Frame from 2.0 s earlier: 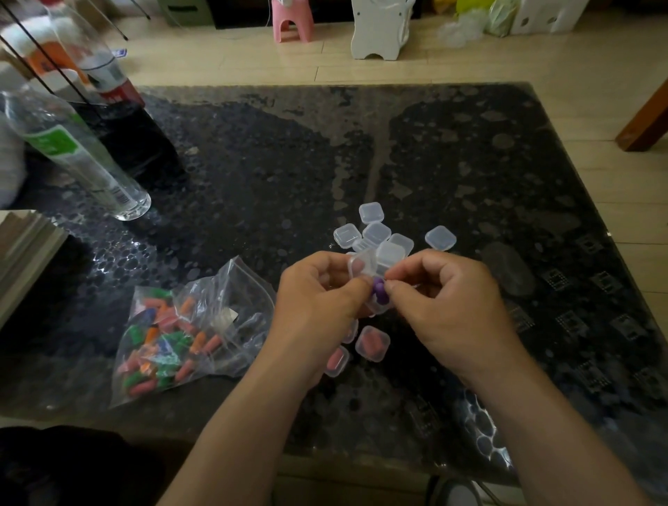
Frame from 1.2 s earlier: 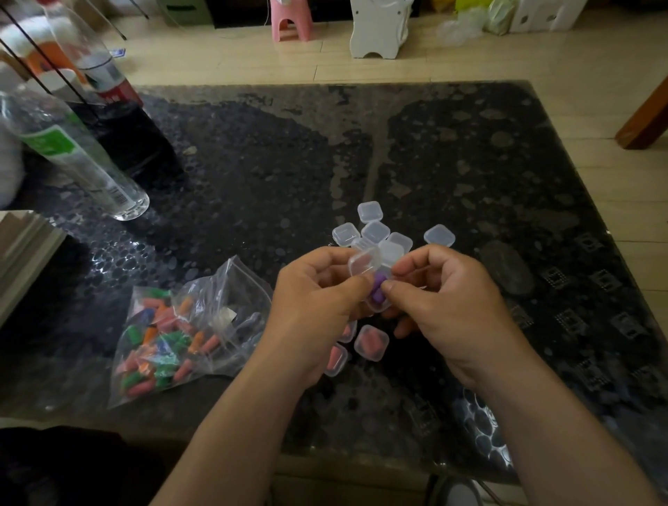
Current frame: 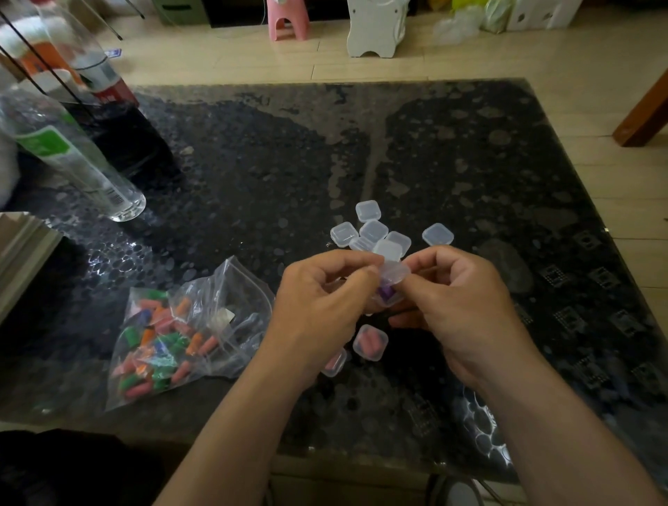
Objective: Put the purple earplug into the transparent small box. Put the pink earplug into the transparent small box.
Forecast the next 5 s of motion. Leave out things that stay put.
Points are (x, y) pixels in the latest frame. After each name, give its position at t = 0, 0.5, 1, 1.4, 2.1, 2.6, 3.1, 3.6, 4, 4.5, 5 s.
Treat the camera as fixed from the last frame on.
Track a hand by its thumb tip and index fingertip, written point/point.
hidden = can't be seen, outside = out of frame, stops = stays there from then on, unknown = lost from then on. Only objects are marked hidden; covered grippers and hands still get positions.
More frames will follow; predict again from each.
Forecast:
purple earplug pair: (385, 290) (378, 280) (346, 277) (299, 289) hidden hidden (321, 315) stops
small transparent box: (386, 286) (378, 281) (346, 277) (300, 290) hidden hidden (321, 316) stops
clear zip bag of earplugs: (188, 334) (188, 334) (188, 334) (188, 334) (188, 334) (152, 346) (149, 351) (152, 354) (152, 344) (172, 333) (206, 321)
left hand: (369, 273)/(390, 264) (376, 276)/(368, 259) (327, 273)/(332, 256) (210, 260)/(213, 248) (184, 270)/(188, 256) (141, 322)/(129, 309) (141, 333)/(139, 315) (157, 320)/(127, 322) (164, 323)/(162, 320) (167, 313)/(166, 311) (155, 301)/(126, 286)
right hand: (379, 272)/(389, 269) (375, 271)/(378, 263) (348, 267)/(352, 261) (303, 279)/(304, 270) (281, 287)/(264, 290) (234, 332)/(211, 344) (202, 342)/(191, 343) (179, 347)/(197, 337) (164, 324)/(165, 322) (178, 329)/(182, 315) (247, 318)/(244, 303)

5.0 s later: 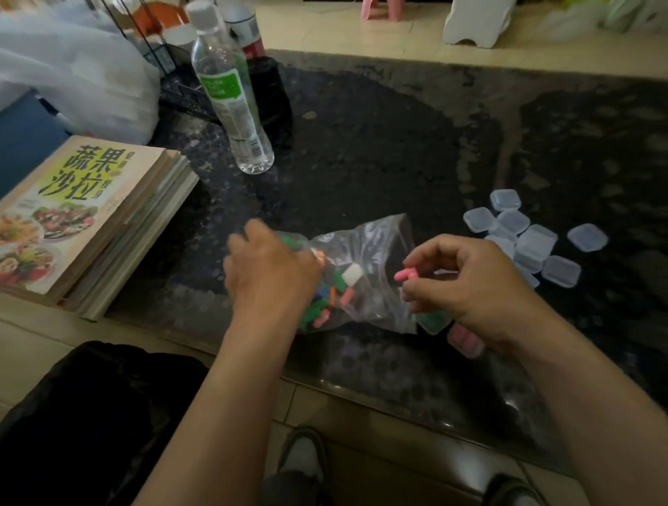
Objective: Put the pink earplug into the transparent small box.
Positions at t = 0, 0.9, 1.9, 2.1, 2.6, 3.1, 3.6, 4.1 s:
clear zip bag of earplugs: (347, 280) (313, 283) stops
pink earplug: (405, 274) (583, 250) (638, 247) (647, 250) outside (640, 261) (589, 280) hidden
pink earplug: (412, 276) (577, 264) (627, 257) (638, 260) outside (632, 271) (597, 297) hidden
small transparent box: (562, 271) (562, 271) (562, 271) (562, 271) (568, 277) (590, 260) (541, 260) (537, 243)
left hand: (302, 251)/(273, 233) (575, 259)/(570, 255) (527, 300)/(517, 264) (510, 291)/(505, 265) (583, 305)/(584, 273) (599, 276)/(626, 230) (552, 261)/(573, 229) (544, 257)/(558, 236)
right hand: (400, 283)/(401, 268) (574, 262)/(577, 247) (632, 253)/(636, 245) (645, 252)/(644, 246) outside (640, 273)/(627, 249) (551, 250)/(550, 259) (545, 248)/(525, 262)

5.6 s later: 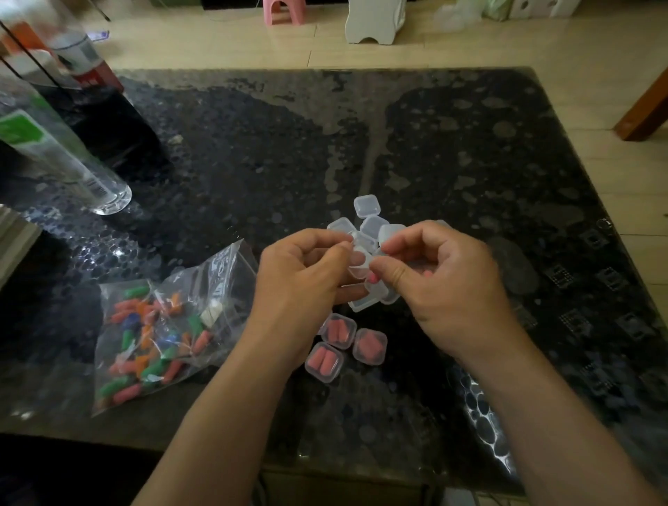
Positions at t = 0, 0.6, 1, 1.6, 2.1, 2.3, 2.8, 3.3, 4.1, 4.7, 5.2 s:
pink earplug: (374, 276) (376, 268) (360, 269) (367, 268) (372, 268) (368, 262) (363, 261) (372, 269) (370, 265) (366, 269) (371, 276)
pink earplug: hidden hidden (427, 289) (406, 282) (387, 276) (383, 279) (377, 269) (386, 275) (383, 267) (377, 268) (381, 278)
small transparent box: (360, 263) (360, 268) (360, 274) (360, 271) (362, 272) (358, 269) (359, 266) (366, 271) (364, 267) (371, 267) (375, 278)
left hand: (347, 246)/(354, 243) (380, 274)/(373, 245) (365, 275)/(362, 264) (376, 273)/(372, 261) (383, 271)/(375, 258) (377, 268)/(372, 256) (373, 267)/(368, 254) (385, 273)/(378, 261) (380, 273)/(374, 256) (372, 263)/(384, 253) (374, 271)/(367, 244)
right hand: (369, 258)/(379, 251) (371, 267)/(379, 262) (411, 266)/(395, 258) (368, 252)/(393, 256) (387, 253)/(383, 251) (376, 255)/(382, 249) (373, 267)/(364, 250) (370, 271)/(370, 258) (375, 266)/(373, 258) (382, 260)/(373, 254) (373, 269)/(376, 258)

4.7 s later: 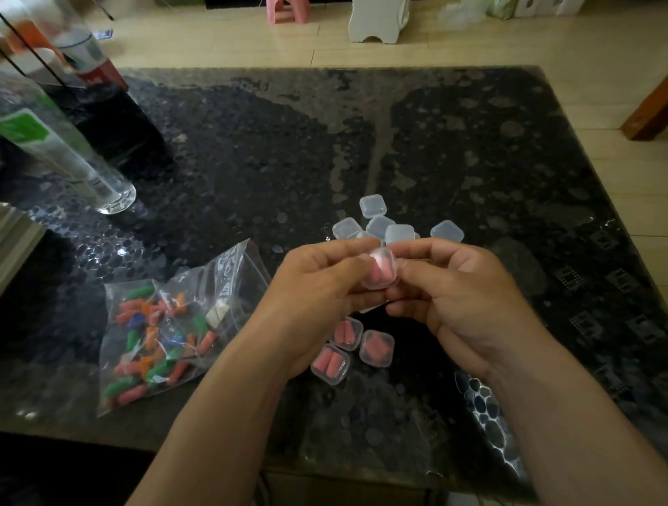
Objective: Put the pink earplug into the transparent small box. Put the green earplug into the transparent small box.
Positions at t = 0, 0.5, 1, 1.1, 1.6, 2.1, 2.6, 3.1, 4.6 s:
clear zip bag of earplugs: (178, 328) (178, 328) (178, 328) (178, 328) (178, 328) (186, 325) (193, 328) (203, 320) (199, 318)
pink earplug: (374, 270) (378, 277) (383, 318) (380, 319) stops
pink earplug: (385, 269) (389, 279) (394, 319) (391, 321) (390, 323) stops
small transparent box: (379, 268) (383, 279) (390, 319) (386, 320) (382, 327) stops
left hand: (380, 264)/(392, 254) (382, 272)/(375, 245) (318, 248)/(336, 240) (312, 253)/(331, 242) (232, 252)/(250, 238) (94, 307)/(107, 297) (122, 344)/(117, 328) (124, 332)/(122, 313) (97, 332)/(97, 314)
right hand: (390, 261)/(381, 255) (380, 270)/(384, 259) (382, 314)/(387, 312) (385, 312)/(388, 314) (352, 286)/(340, 291) (237, 305)/(218, 308) (197, 347)/(172, 335) (188, 339)/(190, 331) (181, 329)/(176, 327)

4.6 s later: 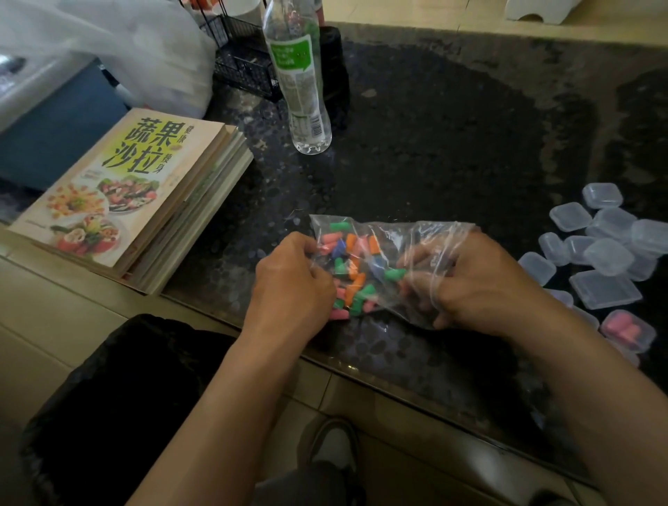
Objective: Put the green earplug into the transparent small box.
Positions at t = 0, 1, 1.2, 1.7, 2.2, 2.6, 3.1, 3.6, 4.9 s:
green earplug pair: (395, 274) (543, 278) (543, 274) (544, 271) (604, 283) (665, 291) (665, 281) (642, 273) outside
orange earplug: hidden hidden (504, 277) (479, 276) (456, 275) (437, 274) stops
left hand: (316, 258)/(318, 242) (533, 285)/(532, 240) (531, 284)/(526, 242) (465, 257)/(468, 242) (599, 265)/(604, 259) (640, 282)/outside (639, 276)/(660, 271) (644, 278)/(626, 252) (626, 276)/(626, 239)
right hand: (401, 275)/(397, 272) (542, 282)/(544, 272) (546, 283)/(546, 272) (552, 271)/(550, 262) (596, 285)/(598, 270) (664, 291)/outside outside (636, 293)/outside outside

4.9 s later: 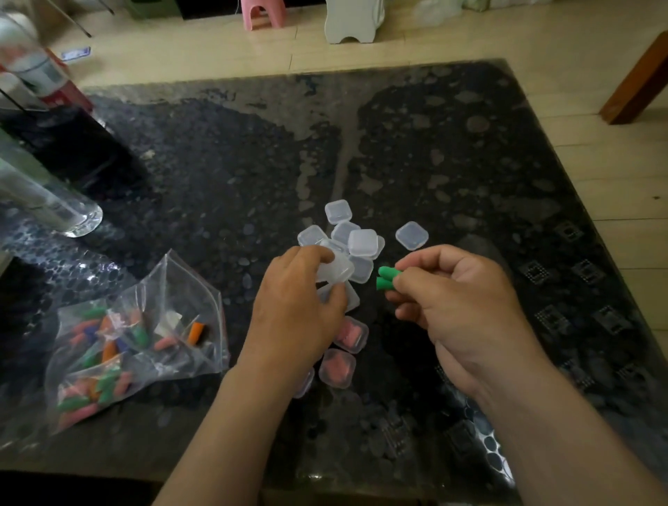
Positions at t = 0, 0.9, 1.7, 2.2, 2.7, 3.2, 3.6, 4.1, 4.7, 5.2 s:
green earplug pair: (387, 278) (312, 321) (309, 427) (323, 434) (269, 445) (272, 452) (274, 437) (265, 415) (285, 413) (347, 356)
small transparent box: (335, 266) (281, 313) (272, 396) (279, 432) (270, 417) (272, 437) (273, 428) (265, 410) (285, 409) (347, 354)
left hand: (341, 285)/(332, 253) (282, 327)/(280, 287) (250, 371)/(270, 358) (270, 403)/(285, 398) (256, 388)/(279, 385) (262, 415)/(291, 413) (263, 414)/(279, 397) (250, 388)/(274, 386) (277, 395)/(265, 368) (238, 370)/(242, 357)
right hand: (393, 279)/(393, 271) (278, 325)/(269, 308) (259, 448)/(263, 418) (320, 432)/(317, 424) (268, 442)/(270, 423) (263, 426)/(289, 420) (266, 419)/(279, 409) (271, 405)/(272, 401) (289, 400)/(282, 391) (357, 340)/(356, 343)

